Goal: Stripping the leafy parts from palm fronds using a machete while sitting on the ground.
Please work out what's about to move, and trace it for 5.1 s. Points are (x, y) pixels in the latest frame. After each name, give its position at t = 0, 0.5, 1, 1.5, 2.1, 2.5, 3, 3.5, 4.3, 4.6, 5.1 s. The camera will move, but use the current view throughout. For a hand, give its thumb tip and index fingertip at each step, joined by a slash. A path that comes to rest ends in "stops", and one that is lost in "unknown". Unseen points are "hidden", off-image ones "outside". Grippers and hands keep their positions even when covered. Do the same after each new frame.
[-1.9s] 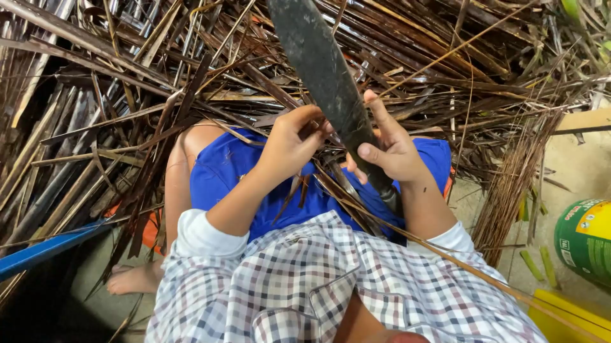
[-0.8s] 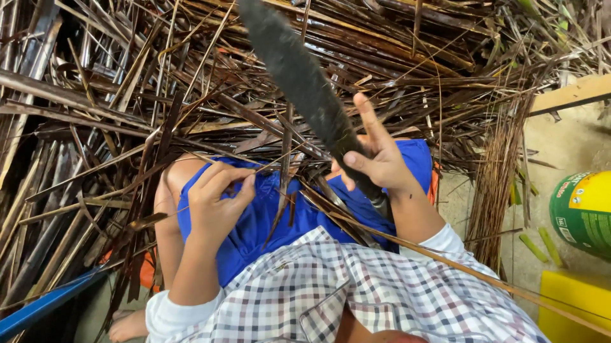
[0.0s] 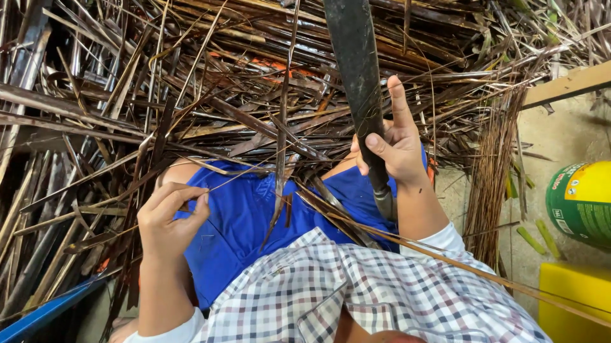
machete: (365, 100) (377, 97) (374, 96) (392, 88) (364, 90) (343, 103) (344, 104) (322, 120) (328, 117) (375, 95) (288, 148)
thin palm leaflet midrib: (282, 152) (235, 167) (215, 174) (170, 162) (91, 118) (262, 100) (300, 134) (316, 139) (282, 136) (247, 140) (237, 162)
left hand: (205, 190)/(207, 192) (142, 216)/(143, 215) (118, 221)/(120, 218) (85, 226)/(86, 224) (74, 130)/(87, 123) (218, 116)/(224, 112) (292, 144)/(293, 149) (318, 149)/(320, 140) (285, 141)/(292, 143) (236, 150)/(245, 147) (242, 159)/(250, 160)
right hand: (366, 139)/(397, 77) (375, 132)/(406, 76) (370, 130)/(395, 79) (379, 116)/(419, 67) (359, 134)/(367, 87) (349, 139)/(358, 84) (354, 141)/(353, 96) (339, 167)/(333, 120) (345, 159)/(333, 143) (372, 128)/(364, 114) (307, 175)/(295, 168)

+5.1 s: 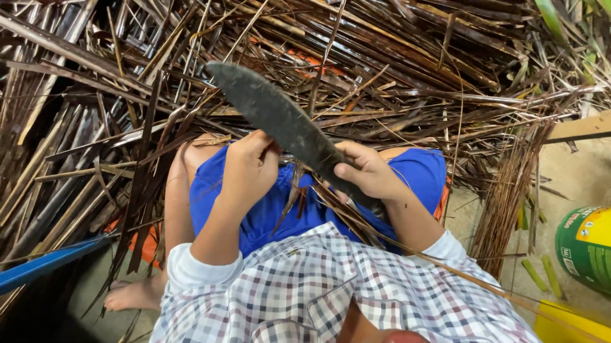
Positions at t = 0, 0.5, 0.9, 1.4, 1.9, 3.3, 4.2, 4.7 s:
machete: (307, 143) (372, 113) (344, 171) stops
thin palm leaflet midrib: (267, 145) (266, 126) (321, 137) hidden hidden hidden hidden hidden
long brown palm leaflet with midrib: hidden hidden hidden hidden hidden hidden (289, 54) (312, 51)
left hand: (273, 143)/(280, 145) (258, 131)/(263, 130) (276, 145)/(277, 145) (305, 161)/(303, 161) (182, 125)/(183, 123) (266, 131)/(274, 121) (314, 137)/(313, 133) (337, 145)/(324, 143)
right hand: (335, 168)/(323, 160) (372, 116)/(371, 111) (359, 142)/(365, 147) (385, 170)/(388, 172) (521, 273)/(524, 273) (386, 56)/(392, 56) (324, 96)/(321, 83) (334, 82)/(330, 73)

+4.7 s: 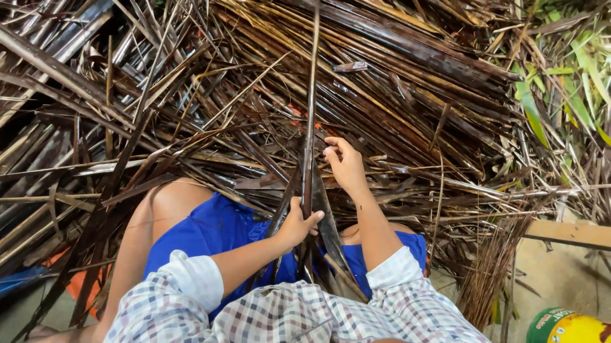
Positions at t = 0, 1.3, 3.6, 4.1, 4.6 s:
machete: (327, 224) (280, 159) (282, 206) (281, 194) (284, 195)
long brown palm leaflet with midrib: (311, 114) (241, 111) hidden hidden hidden
left hand: (321, 211)/(308, 204) (271, 153)/(258, 140) (249, 213)/(249, 214) unknown
right hand: (328, 151)/(326, 141) (296, 173)/(288, 175) (277, 192)/(278, 206) (279, 188)/(276, 165) (283, 183)/(275, 171)

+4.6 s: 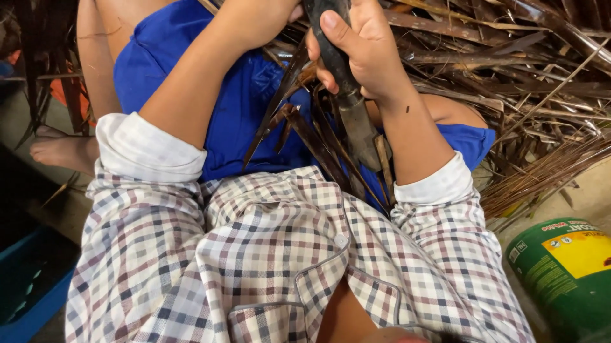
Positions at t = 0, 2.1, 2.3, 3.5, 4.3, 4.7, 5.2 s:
machete: (325, 14) outside outside outside outside outside outside
right hand: (325, 17)/outside outside outside (363, 51)/outside outside outside outside

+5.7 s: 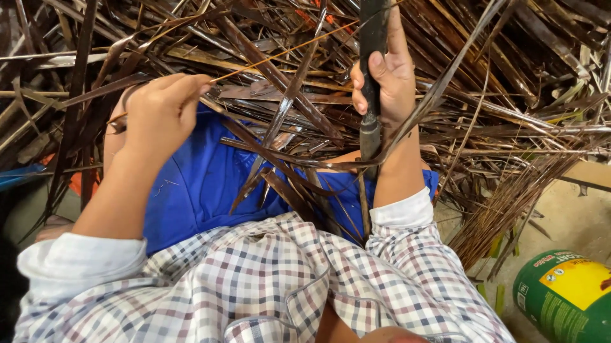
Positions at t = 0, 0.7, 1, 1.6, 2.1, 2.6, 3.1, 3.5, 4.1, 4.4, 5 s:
machete: (372, 46) (386, 43) (397, 40) (377, 44) (277, 75) (298, 69) (353, 57) (328, 65) (330, 62) (347, 57) (365, 47)
long brown palm leaflet with midrib: (291, 50) (257, 56) (230, 63) (248, 51) (332, 53) (320, 41) (286, 48) (308, 43) (302, 43) (302, 45) (284, 49)
left hand: (199, 86)/(210, 82) (116, 104)/(123, 101) (55, 123)/(75, 114) (137, 85)/(146, 77) (267, 74)/(281, 80) (260, 83)/(270, 89) (216, 90)/(226, 89) (288, 56)/(292, 50) (279, 52)/(282, 52) (268, 60)/(271, 61) (214, 77)/(218, 80)
right hand: (372, 58)/(396, 9) (386, 49)/(410, 3) (399, 43)/(423, 1) (375, 51)/(406, 2) (290, 105)/(296, 45) (303, 97)/(313, 37) (349, 69)/(376, 12) (327, 87)/(344, 27) (330, 87)/(346, 26) (349, 79)/(368, 19) (364, 68)/(387, 10)

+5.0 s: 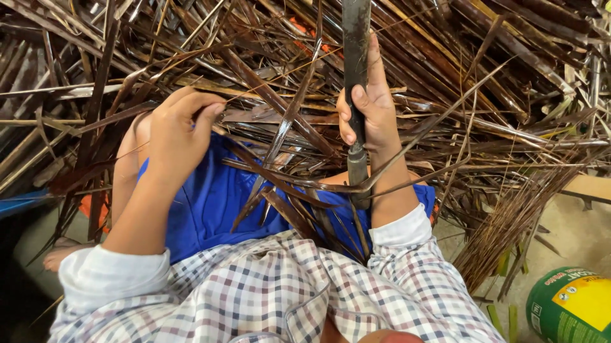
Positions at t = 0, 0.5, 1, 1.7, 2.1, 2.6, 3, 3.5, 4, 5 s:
machete: (355, 71) (361, 69) (372, 70) (260, 105) (265, 106) (323, 90) (344, 80) (358, 77) (357, 78) (391, 74)
long brown palm leaflet with midrib: (282, 75) (259, 81) (230, 78) (310, 74) (305, 77) (281, 83) (273, 87) (261, 89) (245, 89) (207, 88)
left hand: (217, 102)/(222, 104) (182, 111)/(188, 114) (136, 117)/(142, 117) (244, 97)/(249, 100) (242, 102)/(245, 103) (231, 107)/(235, 104) (215, 112)/(220, 110) (198, 115)/(201, 113) (158, 109)/(174, 111) (92, 117)/(103, 123)
right hand: (355, 90)/(374, 39) (360, 87)/(381, 38) (371, 82)/(396, 33) (280, 145)/(275, 89) (282, 139)/(280, 82) (323, 109)/(337, 53) (343, 96)/(362, 46) (357, 90)/(375, 42) (357, 90)/(376, 43) (395, 74)/(413, 35)

